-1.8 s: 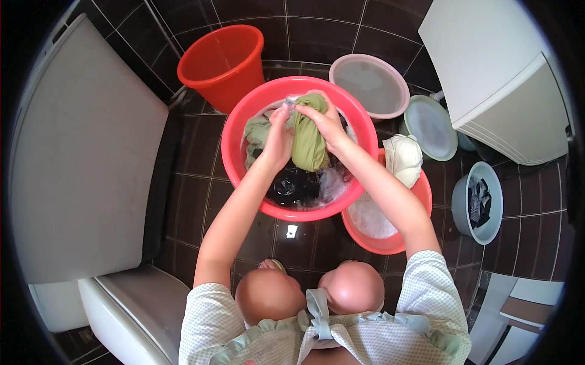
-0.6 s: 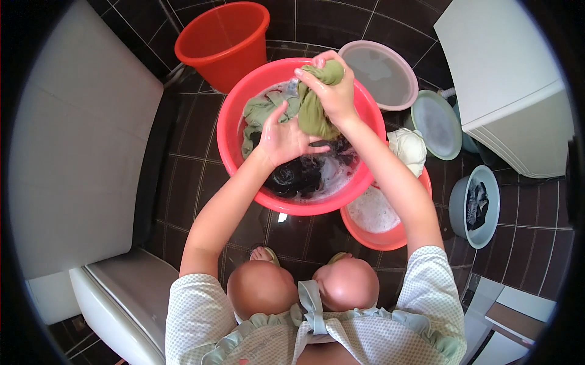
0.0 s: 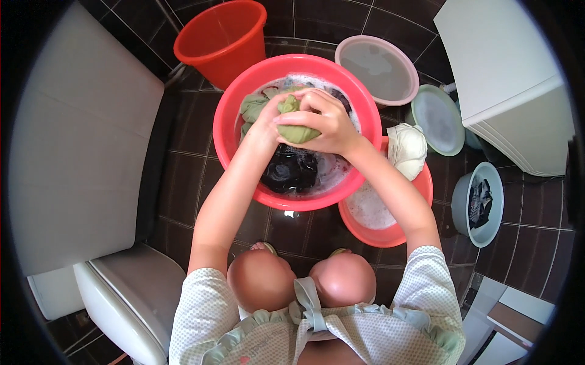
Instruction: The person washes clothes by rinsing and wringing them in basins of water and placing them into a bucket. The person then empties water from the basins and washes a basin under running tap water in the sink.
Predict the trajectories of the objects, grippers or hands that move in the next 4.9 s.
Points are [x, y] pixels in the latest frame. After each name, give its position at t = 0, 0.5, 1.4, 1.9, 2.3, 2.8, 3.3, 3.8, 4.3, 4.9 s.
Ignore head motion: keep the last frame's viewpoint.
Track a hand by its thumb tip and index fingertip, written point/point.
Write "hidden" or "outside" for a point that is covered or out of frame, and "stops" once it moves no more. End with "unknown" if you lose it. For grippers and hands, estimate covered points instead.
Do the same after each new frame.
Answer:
olive green garment: [296, 126] [298, 100] [304, 140] [302, 133] [291, 106] [216, 17] hidden hidden hidden hidden
dark patterned garment: [340, 100] [340, 100] [340, 100] [340, 100] [340, 100] [340, 100] [340, 100] [336, 133] [328, 96] [297, 134]
left hand: [292, 93]/[299, 94] [291, 86]/[279, 76] [313, 183]/[317, 176] [306, 175]/[308, 171] [277, 135]/[295, 142] [200, 27]/[209, 16] [224, 50]/[229, 40] [305, 134]/[314, 113] [321, 144]/[312, 107] [268, 113]/[270, 106]
right hand: [291, 137]/[284, 122] [325, 81]/[326, 78] [286, 131]/[292, 135] [289, 113]/[294, 126] [296, 95]/[286, 97] [219, 7]/outside [261, 46]/[255, 46] [329, 129]/[334, 121] [336, 34]/[323, 37] [352, 103]/[345, 106]

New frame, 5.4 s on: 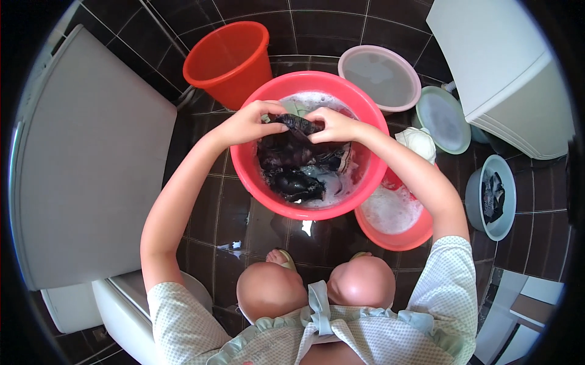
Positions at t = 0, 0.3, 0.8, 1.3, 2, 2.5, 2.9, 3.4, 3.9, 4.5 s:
dark patterned garment: [298, 146] [306, 154] [318, 132] [311, 42] [318, 149] [319, 164] [311, 101] [313, 128] [317, 150] [309, 119]
left hand: [283, 129]/[288, 124] [265, 169]/[266, 159] [253, 134]/[244, 121] [157, 12]/outside [299, 164]/[299, 150] [298, 165]/[303, 159] [255, 68]/[268, 47] [295, 133]/[295, 118] [309, 171]/[308, 164] [317, 81]/[311, 65]
right hand: [311, 137]/[299, 125] [348, 157]/[351, 144] [388, 94]/[404, 86] outside [335, 166]/[328, 141] [336, 163]/[334, 155] [351, 70]/[340, 57] [330, 119]/[322, 108] [333, 174]/[335, 167] [297, 49]/[296, 57]

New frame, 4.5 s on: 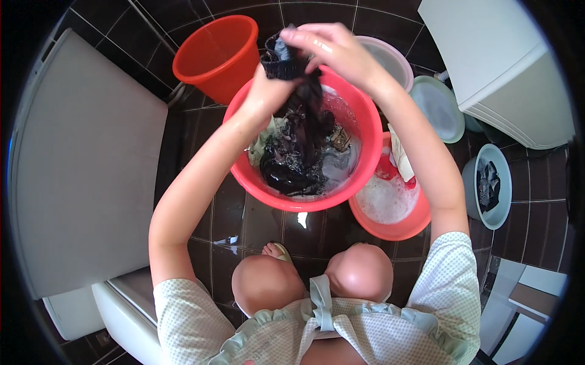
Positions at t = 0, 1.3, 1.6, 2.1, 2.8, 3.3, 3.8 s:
dark patterned garment: [300, 109] [309, 151] [301, 135] [299, 109] [305, 144] [300, 139] [290, 128]
left hand: [308, 72]/[302, 57] [292, 175]/[299, 145] [291, 168]/[293, 122] [299, 129]/[305, 108] [306, 128]/[309, 110] [283, 112]/[289, 114] [263, 101]/[294, 104]
right hand: [287, 40]/[286, 48] [320, 145]/[314, 137] [301, 116]/[293, 101] [317, 58]/[308, 41] [304, 133]/[305, 97] [291, 131]/[291, 108] [279, 138]/[283, 107]

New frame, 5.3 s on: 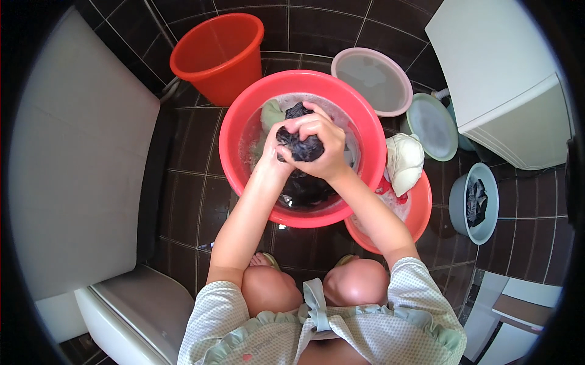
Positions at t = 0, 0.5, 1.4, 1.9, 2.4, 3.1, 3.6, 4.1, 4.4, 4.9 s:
dark patterned garment: [300, 139] [324, 136] [344, 156] [283, 117] [216, 58] [220, 61] stops
pale sage green garment: [271, 115] [271, 115] [271, 115] [271, 115] [271, 115] [271, 115] [300, 130] [304, 163] [303, 170] [296, 158]
left hand: [290, 120]/[297, 119] [309, 130]/[318, 124] [340, 164]/[346, 167] [277, 102]/[248, 88] [211, 48]/[197, 47] [231, 52]/[237, 53] [286, 137]/[282, 112] [269, 188]/[278, 176] [295, 149]/[290, 131] [225, 123]/[229, 114]
right hand: [283, 149]/[301, 134] [332, 121]/[327, 120] [331, 142]/[319, 146] [300, 104]/[292, 114] [228, 41]/[240, 41] [269, 46]/[263, 49] [315, 134]/[316, 117] [337, 174]/[345, 174] [311, 162]/[317, 149] [361, 135]/[358, 129]

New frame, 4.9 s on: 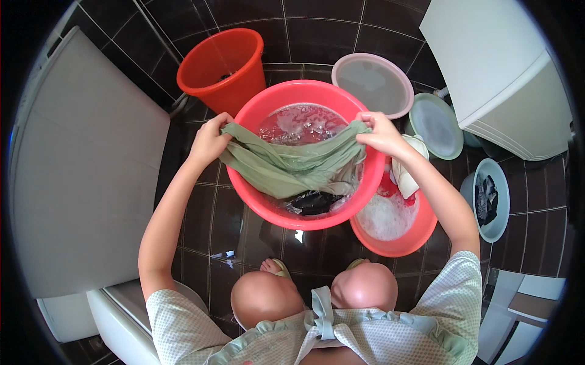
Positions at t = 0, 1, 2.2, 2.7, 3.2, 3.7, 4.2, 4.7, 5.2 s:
pale sage green garment: [292, 162] [285, 145] [302, 139] [304, 142] [293, 134] [276, 83] [302, 141] [300, 156] [301, 129]
left hand: [229, 134]/[232, 126] [237, 118]/[232, 121] [250, 130]/[250, 112] [260, 116]/[269, 105] [201, 115]/[210, 106] [133, 6]/[145, 8] [266, 131]/[275, 117] [295, 181]/[294, 174] [268, 113]/[284, 110]
right hand: [358, 137]/[354, 131] [329, 169]/[326, 152] [322, 90]/[312, 96] [353, 114]/[346, 94] [371, 103]/[362, 98] outside [330, 123]/[320, 123] [317, 175]/[317, 171] [341, 88]/[339, 97]

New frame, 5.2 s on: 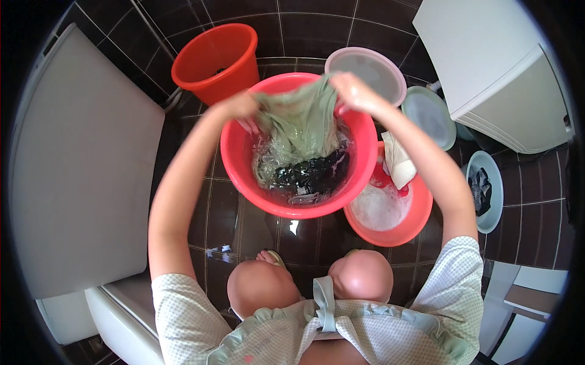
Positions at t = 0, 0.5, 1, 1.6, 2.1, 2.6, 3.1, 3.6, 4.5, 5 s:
pale sage green garment: [300, 120] [301, 78] [301, 144] [309, 136] [325, 94] [338, 81] [299, 119] [299, 121] [305, 127] [326, 158]
left hand: [268, 106]/[283, 103] outside [287, 155]/[300, 134] [290, 117]/[284, 118] [300, 109]/[285, 49] [293, 108]/[299, 103] [280, 94]/[293, 85] [256, 126]/[275, 122] [294, 118]/[282, 108] [334, 173]/[338, 168]
right hand: [338, 82]/[337, 90] outside [322, 152]/[314, 147] [317, 114]/[315, 110] [313, 24]/[303, 37] [380, 13]/[358, 14] [305, 160]/[303, 121] [311, 130]/[310, 100] [316, 115]/[323, 106] [310, 129]/[305, 137]

